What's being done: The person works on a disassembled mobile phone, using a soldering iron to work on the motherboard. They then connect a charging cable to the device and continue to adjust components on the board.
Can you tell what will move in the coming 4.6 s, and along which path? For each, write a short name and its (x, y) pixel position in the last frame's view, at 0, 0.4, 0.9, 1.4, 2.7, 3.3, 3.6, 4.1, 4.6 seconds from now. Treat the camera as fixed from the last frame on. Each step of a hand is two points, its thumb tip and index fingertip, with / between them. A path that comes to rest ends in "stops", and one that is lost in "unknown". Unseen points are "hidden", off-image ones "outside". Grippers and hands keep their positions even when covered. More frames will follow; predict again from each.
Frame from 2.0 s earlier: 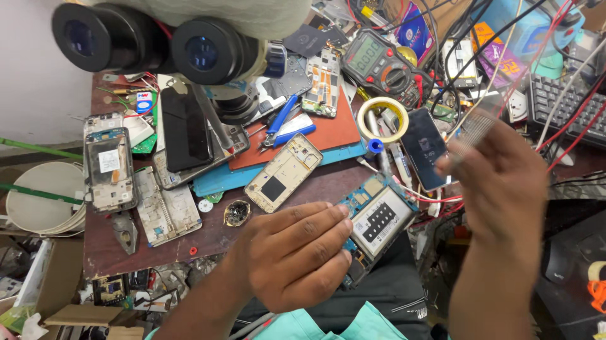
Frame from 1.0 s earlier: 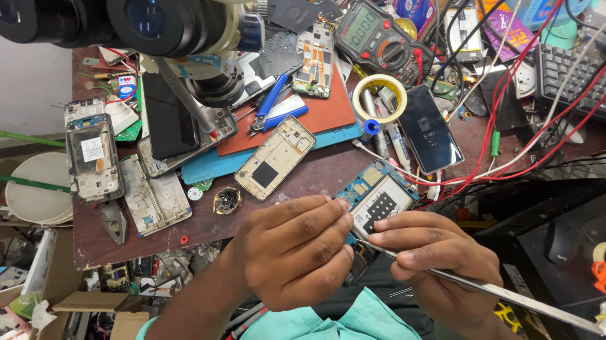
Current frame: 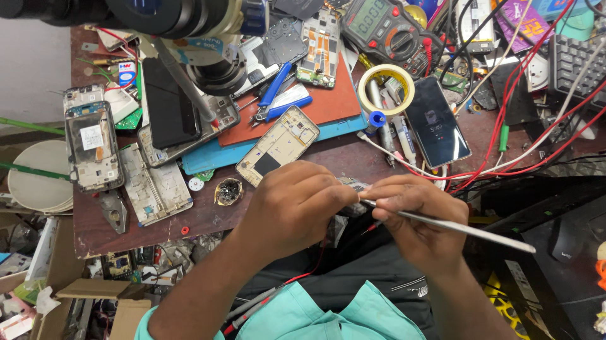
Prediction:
opened phone with blue motherboard and battery: (352, 198) (341, 194) (335, 189) (338, 191) (340, 193) (338, 194) stops
long metal tweezers: (447, 225) (419, 197) (406, 184) (405, 180) (408, 186) (406, 186) stops
left hand: (342, 200)/(348, 194) (328, 188)/(338, 176) (322, 186)/(332, 169) (322, 185)/(336, 171) (331, 199)/(334, 183) (328, 199)/(327, 186) stops
right hand: (376, 210)/(383, 205) (363, 195)/(371, 191) (358, 185)/(364, 183) (359, 185)/(366, 182) (358, 188)/(367, 185) (355, 188)/(364, 186) stops

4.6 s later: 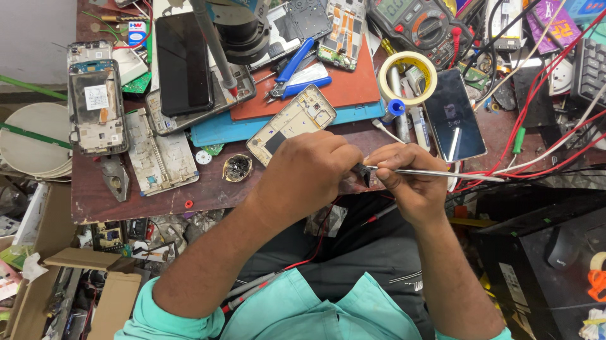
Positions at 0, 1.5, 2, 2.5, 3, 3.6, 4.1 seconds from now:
opened phone with blue motherboard and battery: (361, 174) (358, 174) (359, 169) (392, 140) (451, 171) (447, 176) (439, 177)
long metal tweezers: (433, 173) (430, 174) (430, 168) (510, 185) (521, 215) (532, 231) (525, 250)
left hand: (352, 177)/(350, 164) (343, 173)/(343, 164) (343, 172)/(343, 161) (368, 186)/(368, 176) (389, 221)/(401, 217) (383, 210)/(399, 192) (378, 200)/(383, 185)
right hand: (378, 171)/(387, 169) (374, 172)/(383, 170) (376, 164)/(384, 162) (498, 134)/(482, 138) (453, 193)/(478, 162) (451, 196)/(495, 204) (440, 200)/(497, 204)

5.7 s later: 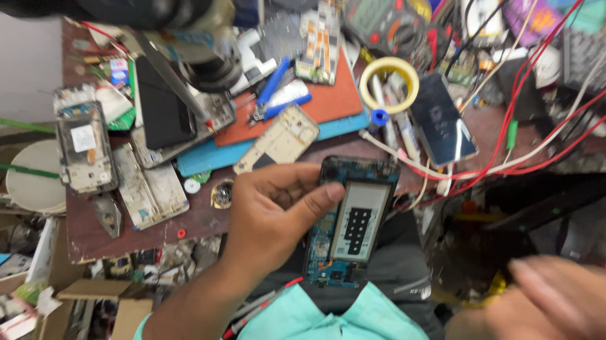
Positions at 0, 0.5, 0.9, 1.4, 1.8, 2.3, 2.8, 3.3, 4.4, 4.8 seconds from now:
opened phone with blue motherboard and battery: (350, 222) (373, 205) (354, 177) (308, 156) (297, 149) (334, 178) (341, 185) (339, 185) (339, 181) (336, 185)
long metal tweezers: hidden hidden hidden (339, 63) (324, 44) stops
white charging cable: (421, 192) (421, 192) (421, 192) (421, 192) (421, 192) (421, 192) (421, 192) (417, 194) (411, 254) (421, 242)
left hand: (334, 192)/(338, 178) (357, 167)/(359, 160) (340, 144)/(343, 141) (289, 118)/(297, 113) (283, 110)/(292, 105) (334, 139)/(341, 136) (347, 150)/(354, 148) (344, 149)/(351, 148) stops

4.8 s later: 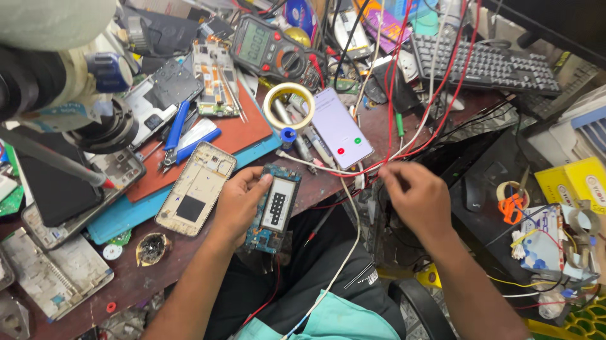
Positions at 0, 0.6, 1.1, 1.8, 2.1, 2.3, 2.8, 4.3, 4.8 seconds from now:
opened phone with blue motherboard and battery: (273, 209) (271, 210) (279, 204) (278, 203) (279, 202) (277, 200) (280, 204) (274, 160) (277, 156)
left hand: (269, 177)/(276, 173) (269, 179)/(277, 175) (276, 173)/(282, 170) (277, 173)/(283, 170) (276, 172)/(282, 169) (275, 171)/(279, 165) (278, 173)/(283, 168) (246, 154)/(247, 133) (275, 197)/(283, 180)
right hand: (380, 170)/(385, 167) (471, 86)/(494, 34) (373, 145)/(370, 137) (371, 145)/(367, 129) (405, 133)/(412, 115) (557, 132)/(579, 120) (345, 209)/(338, 207) (287, 156)/(279, 142) (288, 163)/(294, 141)

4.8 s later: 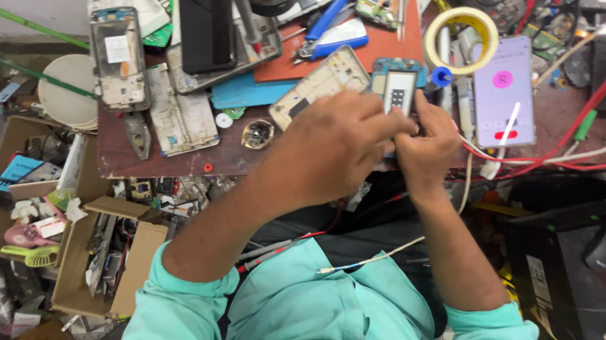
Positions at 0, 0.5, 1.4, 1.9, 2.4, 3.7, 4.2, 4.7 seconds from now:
opened phone with blue motherboard and battery: (396, 99) (398, 117) (393, 96) (393, 94) (412, 84) (415, 58) stops
left hand: (378, 145)/(399, 129) (382, 148)/(380, 141) (388, 115)/(394, 99) (397, 119)/(400, 89) (399, 109)/(405, 81) (406, 81)/(411, 62) stops
right hand: (397, 113)/(418, 90) (399, 123)/(417, 107) (406, 112)/(415, 89) (407, 110)/(420, 84) (423, 106)/(443, 85) (416, 90)/(418, 72) (413, 89)/(416, 75) (413, 96)/(413, 77)

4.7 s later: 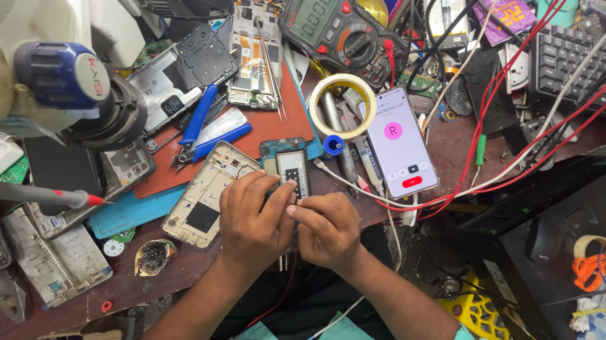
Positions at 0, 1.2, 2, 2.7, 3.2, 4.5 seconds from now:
opened phone with blue motherboard and battery: (287, 179) (278, 208) (274, 216) (273, 213) (271, 215) (271, 225)
left hand: (290, 199)/(290, 181) (237, 220)/(242, 206) (275, 253)/(281, 235) (295, 244)/(292, 234) (293, 242)/(294, 232) (229, 234)/(226, 231)
right hand: (306, 213)/(292, 207) (346, 235)/(367, 215) (305, 219)/(310, 206) (304, 220)/(307, 211) (300, 222)/(302, 214) (318, 218)/(333, 207)

